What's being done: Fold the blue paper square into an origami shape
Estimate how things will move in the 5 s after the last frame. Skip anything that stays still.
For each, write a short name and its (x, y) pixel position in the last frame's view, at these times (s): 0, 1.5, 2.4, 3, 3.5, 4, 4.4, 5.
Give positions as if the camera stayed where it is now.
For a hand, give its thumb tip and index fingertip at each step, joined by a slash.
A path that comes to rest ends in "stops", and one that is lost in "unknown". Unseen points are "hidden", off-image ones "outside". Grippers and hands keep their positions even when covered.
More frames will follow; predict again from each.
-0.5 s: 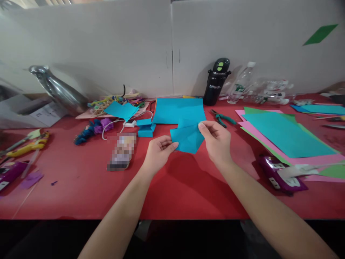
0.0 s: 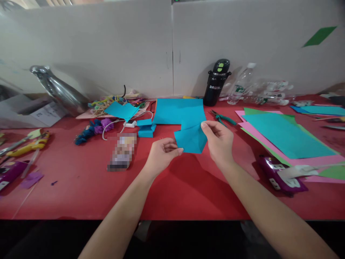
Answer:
folded blue origami paper: (191, 139) (190, 148) (195, 156) (193, 150) (198, 142) (195, 140) (193, 138) (185, 144)
left hand: (186, 151)/(181, 146) (184, 148)/(180, 148) (189, 157)/(191, 146) (196, 169)/(194, 150) (197, 173)/(197, 156) (191, 148)/(188, 153) (190, 148)/(186, 158) (183, 142)/(183, 143)
right hand: (204, 124)/(202, 123) (193, 131)/(192, 132) (188, 140)/(187, 142) (191, 136)/(190, 138) (198, 130)/(197, 132) (199, 124)/(199, 126) (202, 122)/(201, 124) (193, 129)/(191, 131)

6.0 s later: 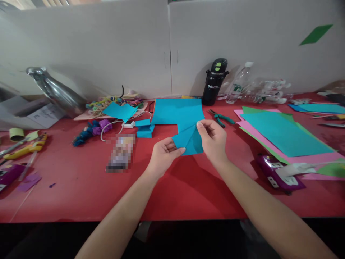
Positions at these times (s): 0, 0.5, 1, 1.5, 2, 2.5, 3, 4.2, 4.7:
folded blue origami paper: (189, 140) (187, 139) (187, 141) (187, 140) (180, 137) (177, 135) (174, 135) (183, 151) (183, 153)
left hand: (187, 148)/(186, 139) (186, 148)/(186, 140) (182, 142)/(182, 145) (180, 141)/(180, 149) (169, 144)/(178, 139) (164, 140)/(172, 132) (170, 137)/(168, 135) (179, 146)/(177, 140) (175, 145)/(176, 141)
right hand: (199, 123)/(197, 125) (198, 124)/(197, 125) (196, 126)/(195, 126) (196, 125)/(195, 126) (201, 119)/(192, 130) (192, 130)/(192, 129) (191, 129)/(190, 128) (185, 141)/(182, 134) (185, 143)/(181, 137)

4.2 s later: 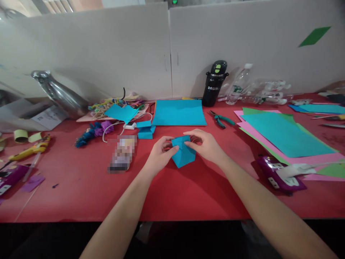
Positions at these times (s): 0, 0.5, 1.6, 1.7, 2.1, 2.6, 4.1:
folded blue origami paper: (183, 152) (184, 154) (183, 153) (183, 153) (183, 154) (182, 155) (184, 159)
left hand: (180, 146)/(178, 141) (176, 146)/(177, 142) (174, 145)/(177, 144) (174, 145)/(177, 144) (174, 145)/(177, 144) (174, 145)/(177, 142) (180, 150)/(181, 151)
right hand: (186, 142)/(183, 135) (185, 144)/(182, 138) (189, 141)/(190, 140) (189, 141)/(190, 141) (187, 143)/(190, 142) (187, 146)/(189, 143) (183, 150)/(183, 150)

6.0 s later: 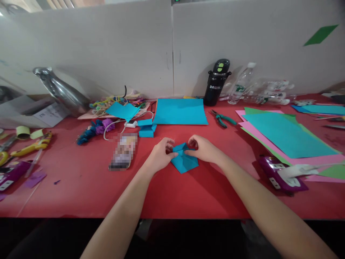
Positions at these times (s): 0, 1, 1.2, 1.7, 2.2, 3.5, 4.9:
folded blue origami paper: (184, 158) (176, 141) (176, 142) (180, 150) (180, 146) (188, 159) (188, 159)
left hand: (178, 153)/(175, 144) (178, 142)/(178, 144) (176, 142)/(177, 142) (181, 142)/(182, 145) (179, 138)/(180, 142) (181, 150)/(181, 151) (184, 155)/(183, 156)
right hand: (186, 152)/(189, 145) (184, 143)/(183, 135) (182, 145)/(178, 135) (184, 142)/(177, 139) (184, 140)/(181, 136) (195, 150)/(192, 151) (194, 154)/(187, 156)

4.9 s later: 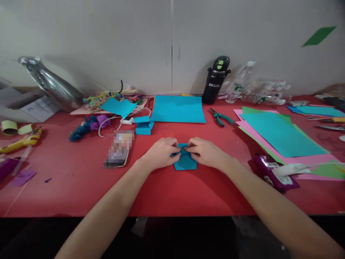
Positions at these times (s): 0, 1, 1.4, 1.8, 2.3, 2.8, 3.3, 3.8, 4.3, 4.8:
folded blue origami paper: (185, 158) (184, 157) (184, 158) (184, 158) (184, 158) (184, 156) (183, 146) (183, 142) (182, 141) (184, 139)
left hand: (181, 154)/(180, 155) (181, 153)/(177, 149) (178, 154)/(180, 157) (171, 155)/(180, 154) (181, 153)/(178, 152) (180, 153)/(174, 145) (183, 145)/(177, 137) (182, 139)/(179, 135) (180, 139)/(178, 133) (178, 140)/(180, 135)
right hand: (191, 153)/(184, 154) (188, 151)/(190, 149) (188, 154)/(185, 157) (194, 156)/(187, 156) (189, 148)/(196, 151) (189, 150)/(192, 149) (190, 142)/(195, 136) (189, 141)/(189, 137) (190, 142)/(188, 131) (191, 141)/(186, 136)

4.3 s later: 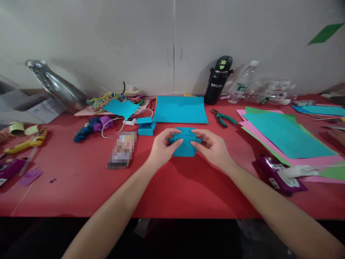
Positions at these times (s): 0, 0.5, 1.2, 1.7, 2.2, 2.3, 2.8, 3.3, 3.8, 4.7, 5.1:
folded blue origami paper: (185, 142) (187, 140) (187, 139) (190, 140) (190, 144) (190, 144) (190, 148) (191, 147) (192, 146) (193, 143) (194, 144)
left hand: (183, 140)/(181, 134) (181, 140)/(183, 136) (181, 137)/(182, 136) (182, 139)/(186, 132) (187, 146)/(189, 143) (187, 146)/(189, 143) (187, 147)/(187, 145) (189, 147)/(190, 145) (187, 144)/(189, 144) (187, 142)/(189, 138) (187, 144)/(193, 138)
right hand: (193, 143)/(191, 132) (194, 142)/(189, 137) (191, 145)/(191, 138) (193, 142)/(193, 145) (193, 146)/(189, 143) (193, 146)/(188, 143) (194, 146)/(189, 144) (195, 146)/(188, 143) (194, 144)/(195, 142) (196, 146)/(195, 143) (198, 147)/(196, 144)

